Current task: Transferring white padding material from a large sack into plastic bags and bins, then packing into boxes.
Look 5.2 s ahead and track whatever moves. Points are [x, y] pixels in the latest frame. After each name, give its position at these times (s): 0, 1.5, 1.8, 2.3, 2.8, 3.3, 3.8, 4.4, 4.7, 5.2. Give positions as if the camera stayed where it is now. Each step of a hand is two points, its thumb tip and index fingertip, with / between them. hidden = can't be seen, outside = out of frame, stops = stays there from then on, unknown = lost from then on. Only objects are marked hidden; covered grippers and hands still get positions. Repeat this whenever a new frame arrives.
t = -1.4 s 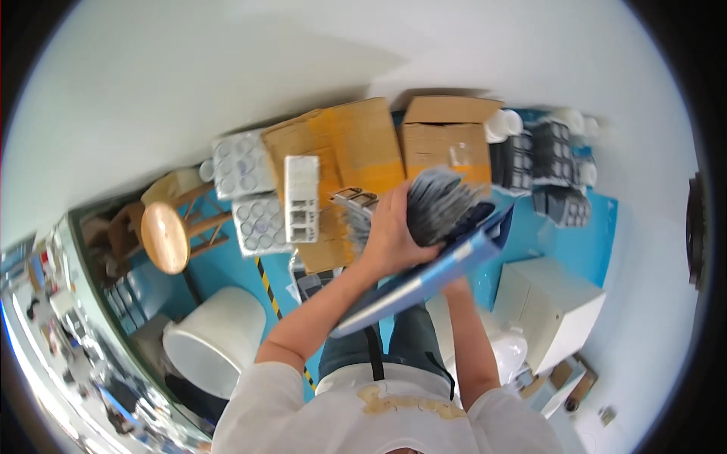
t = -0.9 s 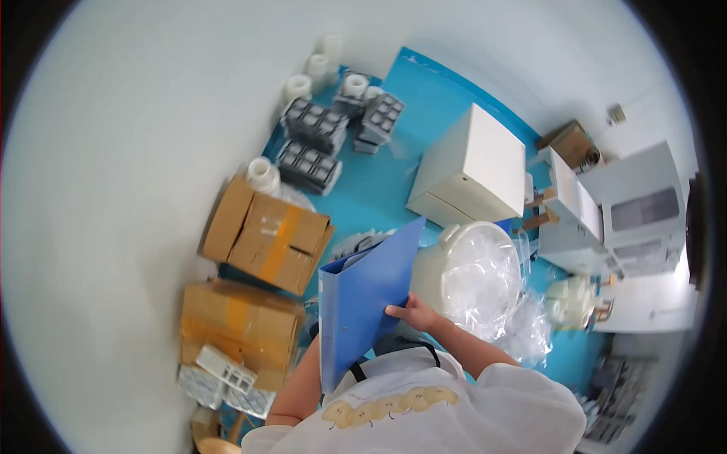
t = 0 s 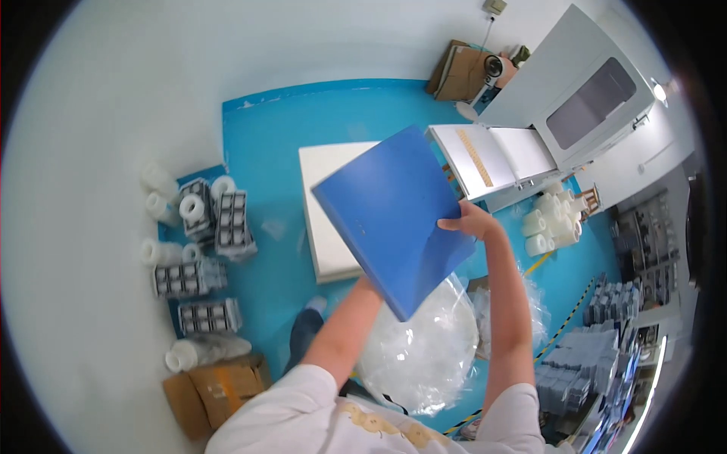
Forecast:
blue folder: [395, 218] [397, 92] [436, 181] [385, 248] [369, 232] stops
stack of black-framed plastic panels: hidden [348, 206] [347, 200] [349, 187] [343, 182] stops
left hand: [405, 230]/[388, 212] [352, 206]/[356, 208] [348, 197]/[354, 199] [344, 178]/[356, 184] [348, 178]/[356, 196] [370, 338]/[370, 340] [399, 426]/[397, 427] [440, 422]/[438, 424] [468, 407]/[467, 409] [499, 388]/[498, 389]
right hand: [437, 229]/[436, 219] [417, 106]/[422, 104] [444, 216]/[446, 217] [373, 272]/[378, 278] [354, 363]/[349, 365] [341, 425]/[338, 425] outside [434, 451]/[430, 451] outside [479, 440]/[476, 441]

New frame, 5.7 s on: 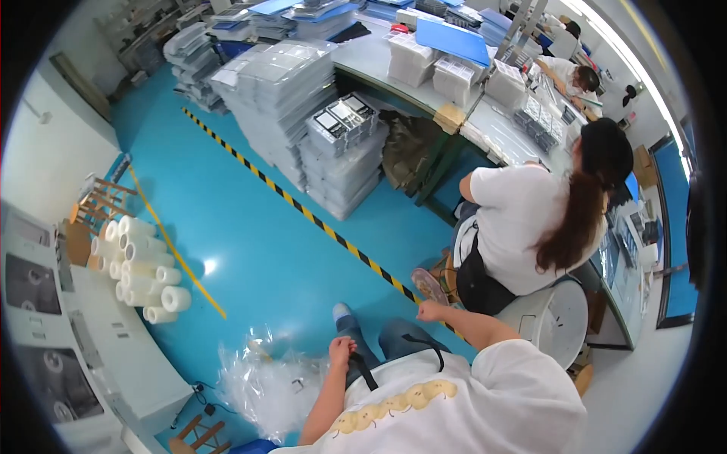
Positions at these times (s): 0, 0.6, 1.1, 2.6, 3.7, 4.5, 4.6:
olive green woven sack: [409, 150] [409, 150] [416, 147] [400, 95] [321, 256] [259, 401] [254, 400]
left hand: [349, 338]/[351, 339] [368, 247]/[367, 248] [369, 225]/[370, 220] [351, 230]/[349, 229] [343, 299]/[347, 302] [308, 360]/[310, 357] [301, 370]/[303, 367]
right hand: [415, 319]/[426, 317] [395, 205]/[395, 205] [399, 179]/[402, 177] [418, 137]/[415, 133] [297, 339]/[293, 312] [232, 311]/[245, 307] [227, 301]/[240, 297]

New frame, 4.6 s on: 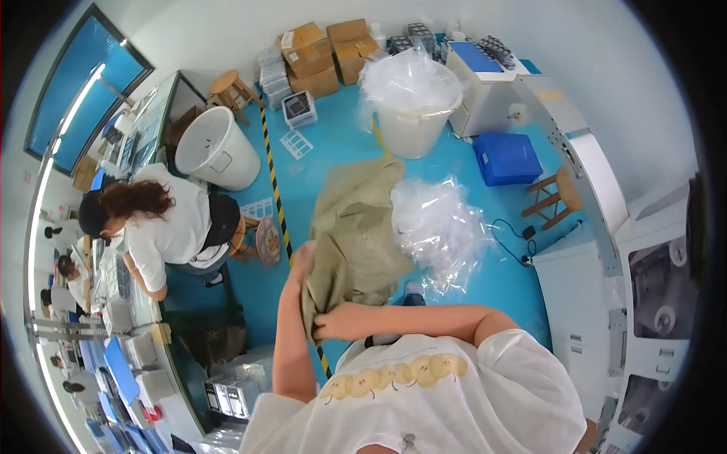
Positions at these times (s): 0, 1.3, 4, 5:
olive green woven sack: [352, 244] [331, 274] [321, 294] [347, 238]
heap of clear plastic film: [438, 227] [438, 227] [438, 227] [423, 243]
left hand: [319, 250]/[328, 250] [303, 260]/[305, 273] [201, 300]/[198, 296] [330, 234]/[319, 233]
right hand: [333, 339]/[317, 335] [339, 246]/[336, 249] [471, 285]/[473, 276] [416, 216]/[403, 202]

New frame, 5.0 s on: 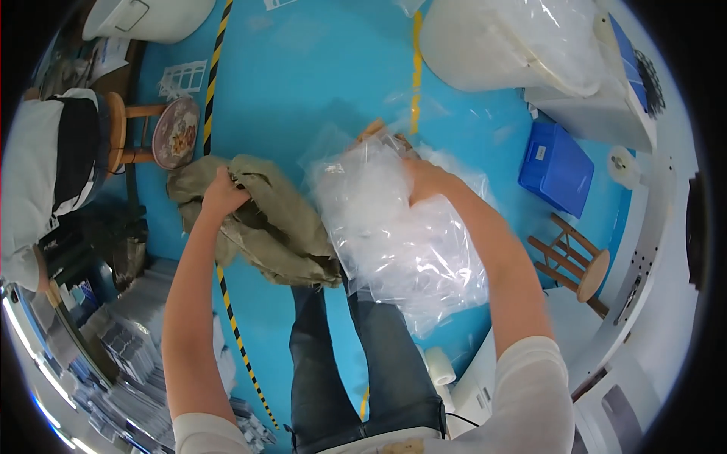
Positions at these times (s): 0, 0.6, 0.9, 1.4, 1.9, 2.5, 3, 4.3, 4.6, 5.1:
olive green woven sack: [267, 221] [246, 227] [245, 225] [229, 219] [229, 213] [244, 254] [339, 241] [270, 276] [243, 224] [218, 318]
heap of clear plastic film: [398, 233] [398, 292] [413, 322] [389, 288] [377, 268] [418, 270] [457, 259] [394, 309] [353, 294] [402, 241]
left hand: [246, 185]/[229, 174] [252, 181]/[231, 176] [196, 193]/[185, 192] [296, 275]/[300, 247] [243, 284]/[229, 282] [299, 245]/[278, 256] [393, 310]/[390, 276] [304, 376]/[311, 353] [229, 359]/[219, 352] [294, 406]/[277, 391]
right hand: [410, 213]/[402, 168] [435, 315]/[425, 287] [452, 372]/[447, 346] [370, 302]/[377, 271] [367, 254]/[379, 228] [360, 290]/[381, 247] [379, 292]/[369, 262] [314, 241]/[307, 246] [308, 180]/[302, 190] [298, 209]/[314, 208]

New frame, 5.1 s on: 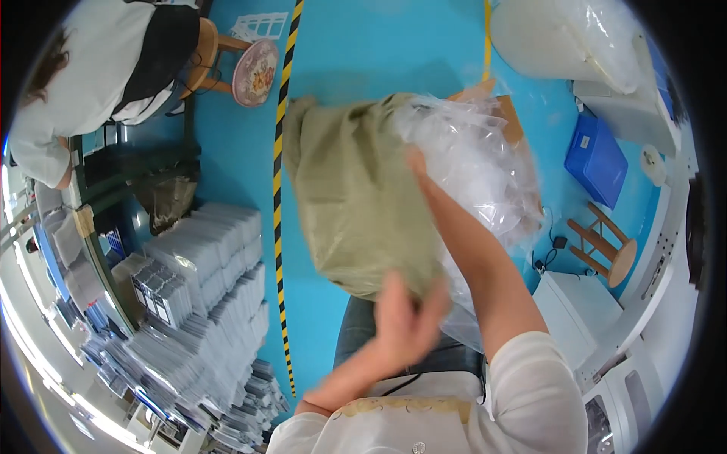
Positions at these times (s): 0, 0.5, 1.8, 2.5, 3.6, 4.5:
olive green woven sack: [358, 193] [409, 176] [342, 181] [294, 184] [285, 260] [322, 229]
heap of clear plastic film: [471, 182] [492, 167] [426, 202] [394, 198] [383, 171] [327, 204]
open brown cardboard box: [500, 119] [500, 119] [500, 119] [500, 119] [500, 119] [482, 159]
left hand: [431, 290]/[415, 273] [462, 214]/[456, 209] [328, 242]/[327, 230] [312, 215]/[320, 210] [363, 396]/[361, 367] [313, 274]/[304, 276]
right hand: [382, 144]/[391, 148] [364, 207]/[359, 187] [461, 158]/[470, 158] [366, 231]/[376, 232] [352, 292]/[346, 284] [458, 202]/[461, 201]

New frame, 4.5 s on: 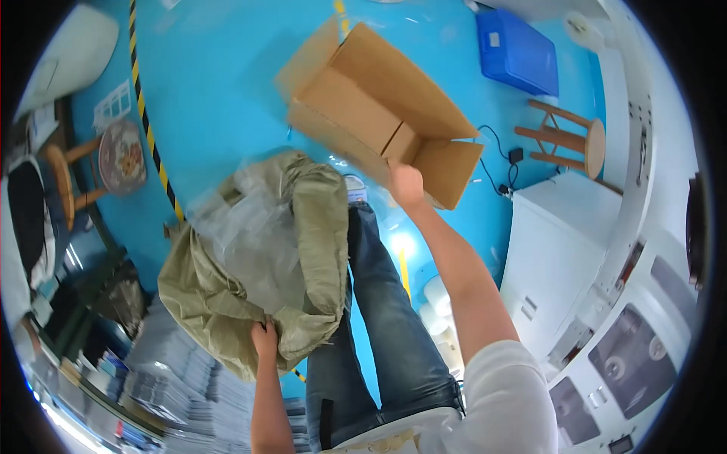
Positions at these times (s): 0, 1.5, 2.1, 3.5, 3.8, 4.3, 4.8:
olive green woven sack: [259, 267] [262, 247] [255, 265] [272, 272] [261, 270] [217, 224] outside
heap of clear plastic film: [252, 238] [228, 238] [243, 252] [266, 265] [253, 249] [194, 226] [151, 15]
open brown cardboard box: [381, 113] [489, 235] stops
clear plastic film scrap: hidden [367, 141] [294, 233] [278, 194] [260, 185] hidden hidden
small blue strip: [290, 132] [290, 132] [290, 132] hidden [306, 232] hidden hidden
left hand: [270, 316]/[265, 321] [248, 317]/[248, 310] [230, 352]/[204, 352] [284, 331]/[269, 332] [250, 345]/[241, 340] [150, 365]/[158, 335] [109, 392]/[127, 375]
right hand: [388, 171]/[392, 168] [340, 148]/[352, 128] [305, 220]/[306, 219] [278, 166]/[275, 166] [287, 178]/[287, 169] [260, 137]/[250, 128] unknown

